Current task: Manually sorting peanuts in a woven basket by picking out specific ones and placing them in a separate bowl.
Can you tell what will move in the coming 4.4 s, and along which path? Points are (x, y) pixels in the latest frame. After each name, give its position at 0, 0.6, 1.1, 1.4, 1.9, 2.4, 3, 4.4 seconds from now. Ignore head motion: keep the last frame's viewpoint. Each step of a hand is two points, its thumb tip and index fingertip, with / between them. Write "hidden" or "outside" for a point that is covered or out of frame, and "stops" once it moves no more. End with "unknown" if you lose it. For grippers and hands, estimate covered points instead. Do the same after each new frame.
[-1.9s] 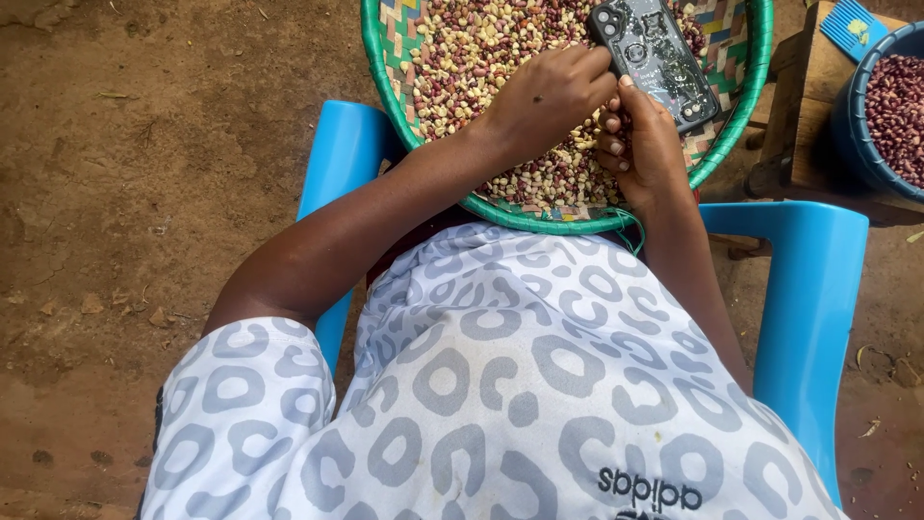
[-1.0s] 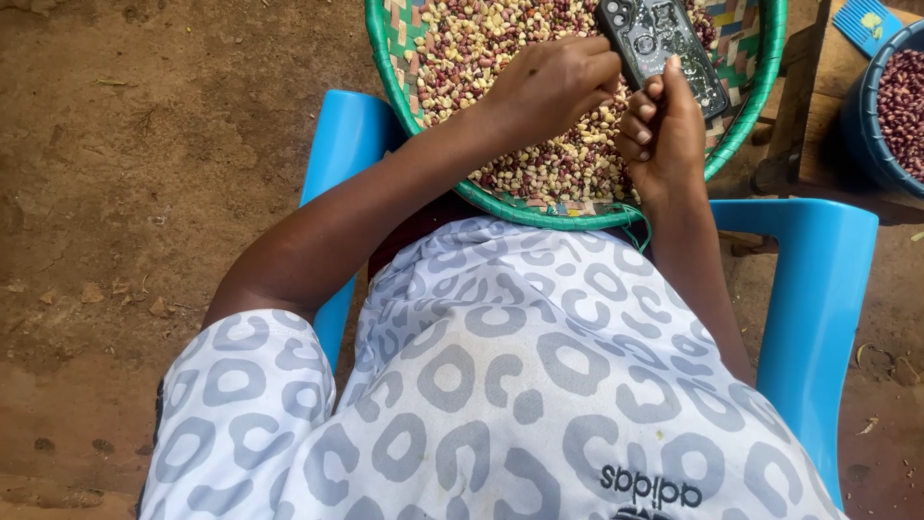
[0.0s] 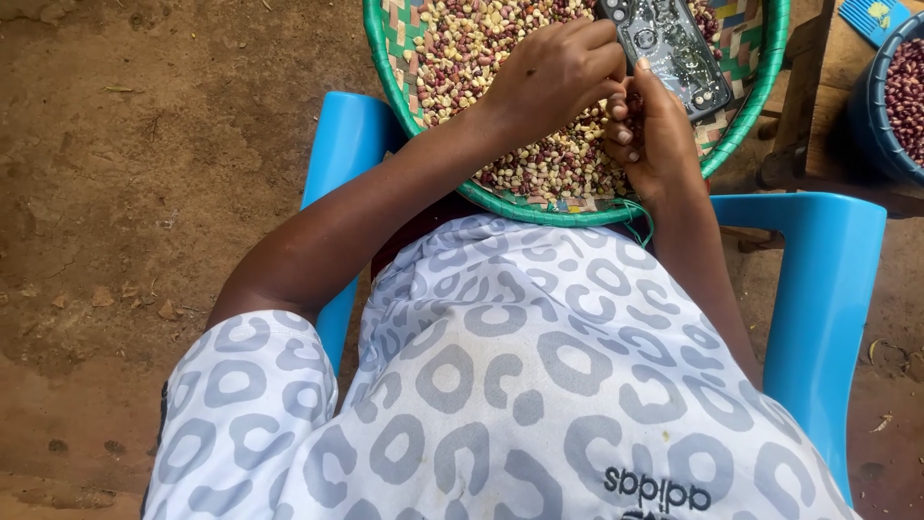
handful of red peanuts: (635, 116) (647, 114) (645, 116) (639, 114) (655, 113) stops
left hand: (621, 83)/(608, 75) (575, 99)/(566, 111) (573, 105)/(571, 111) (597, 64)/(600, 70) (595, 84)/(610, 89) (607, 101)/(596, 107) (601, 104)/(598, 114) (599, 118)/(604, 117)
right hand: (637, 61)/(624, 95) (656, 60)/(639, 86) (652, 59)/(638, 86) (643, 62)/(626, 89) (668, 56)/(651, 84) (675, 53)/(658, 82) (671, 52)/(652, 82) (668, 56)/(650, 85)

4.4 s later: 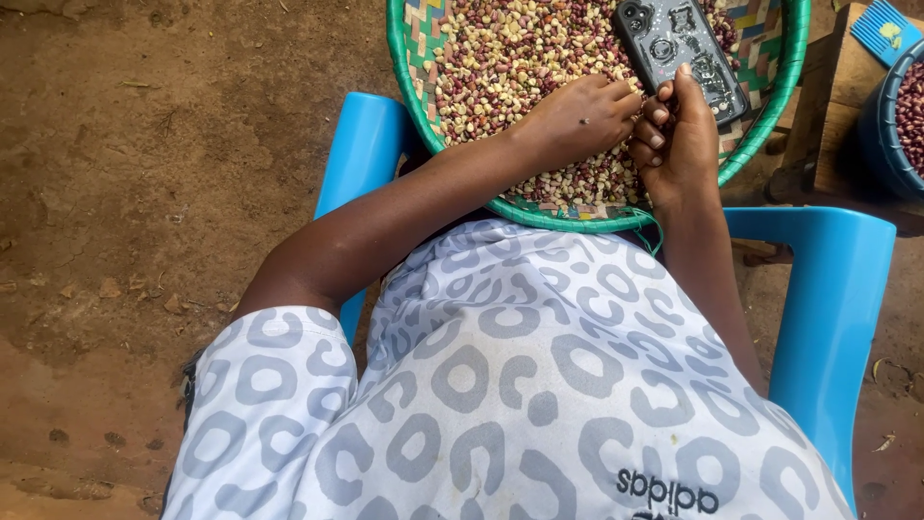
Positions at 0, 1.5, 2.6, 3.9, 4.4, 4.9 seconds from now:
handful of red peanuts: (668, 123) (694, 121) (694, 124) (683, 124) (681, 122) (630, 129)
left hand: (613, 125)/(618, 125) (613, 105)/(619, 96) (579, 137)/(616, 75) (568, 52)/(569, 51) (570, 62)/(565, 74) (622, 94)/(618, 87)
right hand: (685, 66)/(666, 94) (722, 69)/(697, 92) (718, 73)/(702, 93) (705, 72)/(690, 93) (701, 71)/(687, 93) (632, 86)/(621, 101)

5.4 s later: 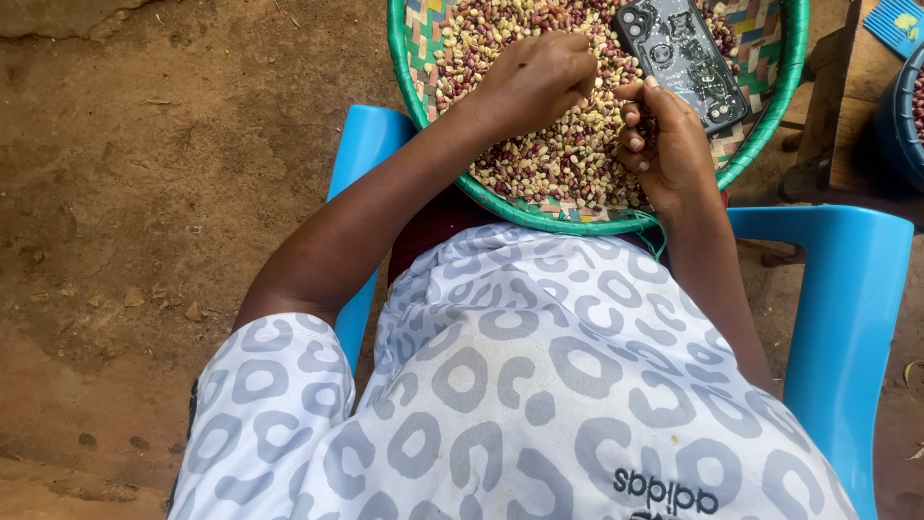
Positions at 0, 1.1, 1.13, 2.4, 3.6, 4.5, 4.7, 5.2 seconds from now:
handful of red peanuts: (647, 127) (634, 131) (634, 131) (651, 129) (629, 136) (652, 125) (644, 123) (638, 127)
left hand: (572, 85)/(575, 85) (603, 83)/(635, 55) (605, 84)/(639, 55) (567, 138)/(576, 140) (609, 86)/(612, 84) (599, 91)/(609, 88) (608, 80)/(620, 74) (608, 80)/(621, 74)
right hand: (646, 81)/(623, 92) (630, 91)/(607, 99) (628, 93)/(605, 101) (654, 72)/(641, 97) (620, 90)/(619, 101) (648, 86)/(639, 91) (643, 88)/(629, 92) (634, 85)/(622, 99)

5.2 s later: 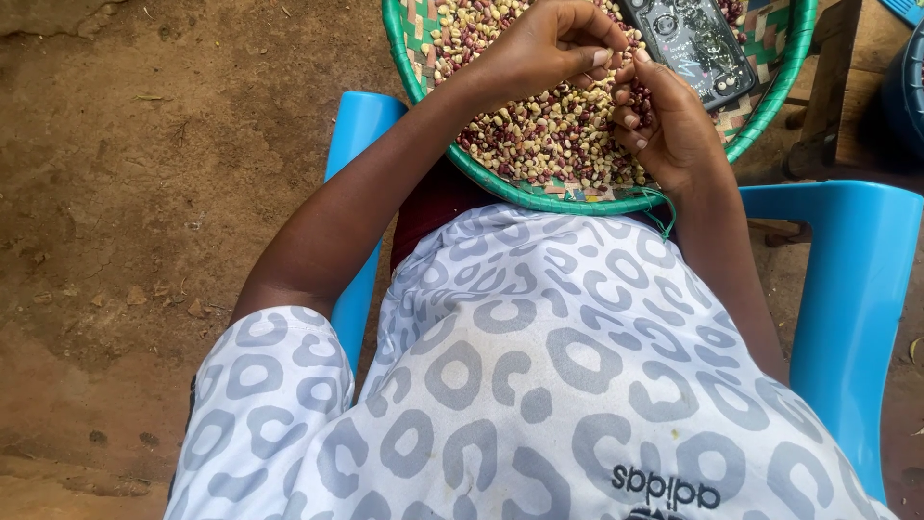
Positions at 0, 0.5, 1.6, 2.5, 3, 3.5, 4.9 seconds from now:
handful of red peanuts: (641, 104) (628, 109) (661, 99) (649, 104) stops
left hand: (609, 56)/(622, 49) (622, 61)/(623, 50) (581, 52)/(570, 73) (601, 70)/(598, 61) (572, 63)/(573, 80) (585, 44)/(603, 44) (581, 65)/(585, 77)
right hand: (636, 60)/(624, 76) (627, 62)/(602, 76) (660, 46)/(649, 74) (647, 55)/(633, 76) stops

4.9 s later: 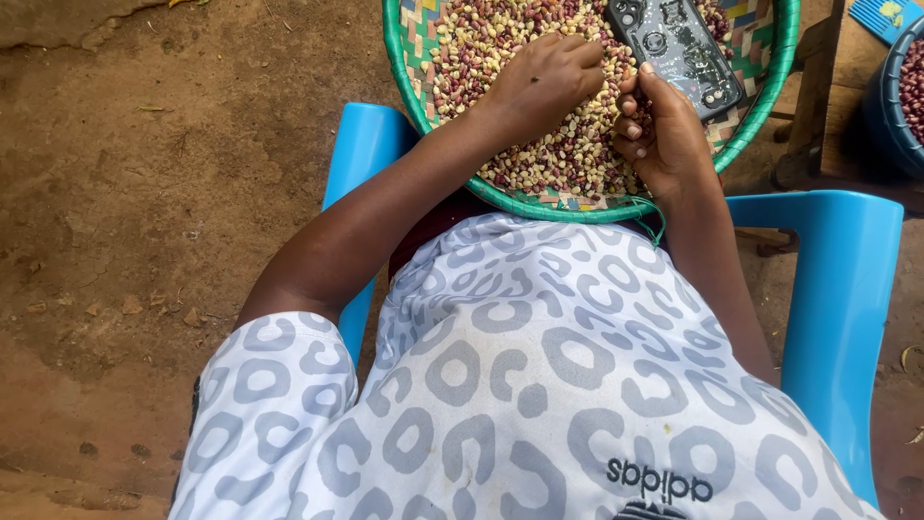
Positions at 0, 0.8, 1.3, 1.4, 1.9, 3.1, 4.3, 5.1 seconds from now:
handful of red peanuts: (644, 118) (629, 123) (643, 113) (649, 112) (649, 114) (664, 109) (633, 117) (675, 112)
left hand: (574, 80)/(578, 91) (609, 87)/(613, 87) (586, 74)/(598, 81) (585, 80)/(594, 85) (584, 90)/(590, 102) (574, 106)/(587, 112) (607, 66)/(614, 73) (605, 98)/(581, 115)
right hand: (642, 67)/(628, 87) (629, 72)/(617, 95) (654, 61)/(626, 84) (659, 61)/(636, 85) (656, 63)/(641, 86) (675, 61)/(661, 80) (639, 72)/(623, 90) (688, 58)/(676, 90)

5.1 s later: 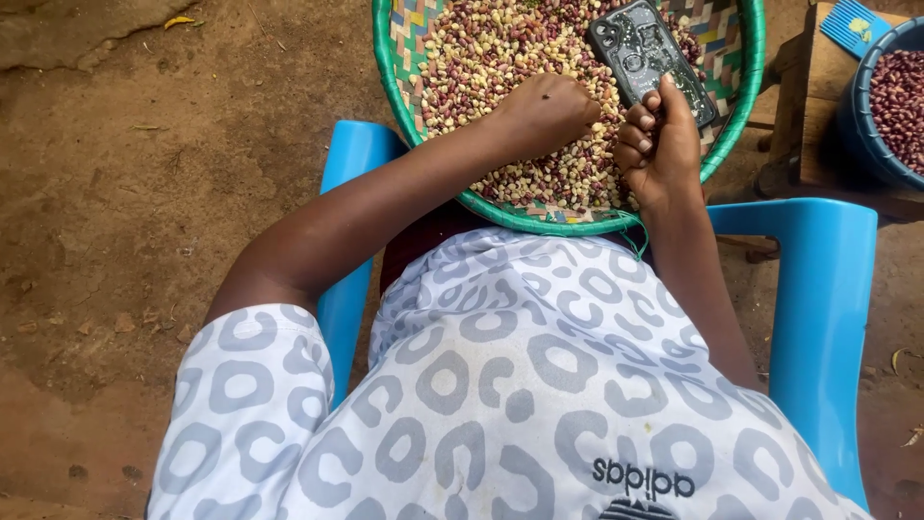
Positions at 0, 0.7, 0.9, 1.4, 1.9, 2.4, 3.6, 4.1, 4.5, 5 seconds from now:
handful of red peanuts: (655, 127) (657, 129) (656, 129) (654, 128) (649, 128) (636, 130) (642, 129) (637, 131) (628, 135) (665, 122)
left hand: (589, 114)/(566, 130) (585, 118)/(574, 127) (595, 116)/(576, 129) (586, 128)/(581, 133) (590, 93)/(603, 102) (610, 93)/(618, 93) (582, 126)/(587, 128) (584, 90)/(603, 98) (611, 102)/(620, 108) (590, 101)/(600, 104)
right hand: (665, 76)/(655, 106) (668, 78)/(658, 106) (666, 77)/(656, 105) (664, 75)/(652, 103) (655, 78)/(646, 105) (638, 86)/(628, 103) (648, 82)/(636, 102) (640, 84)/(629, 104) (646, 74)/(623, 107) (681, 75)/(666, 102)

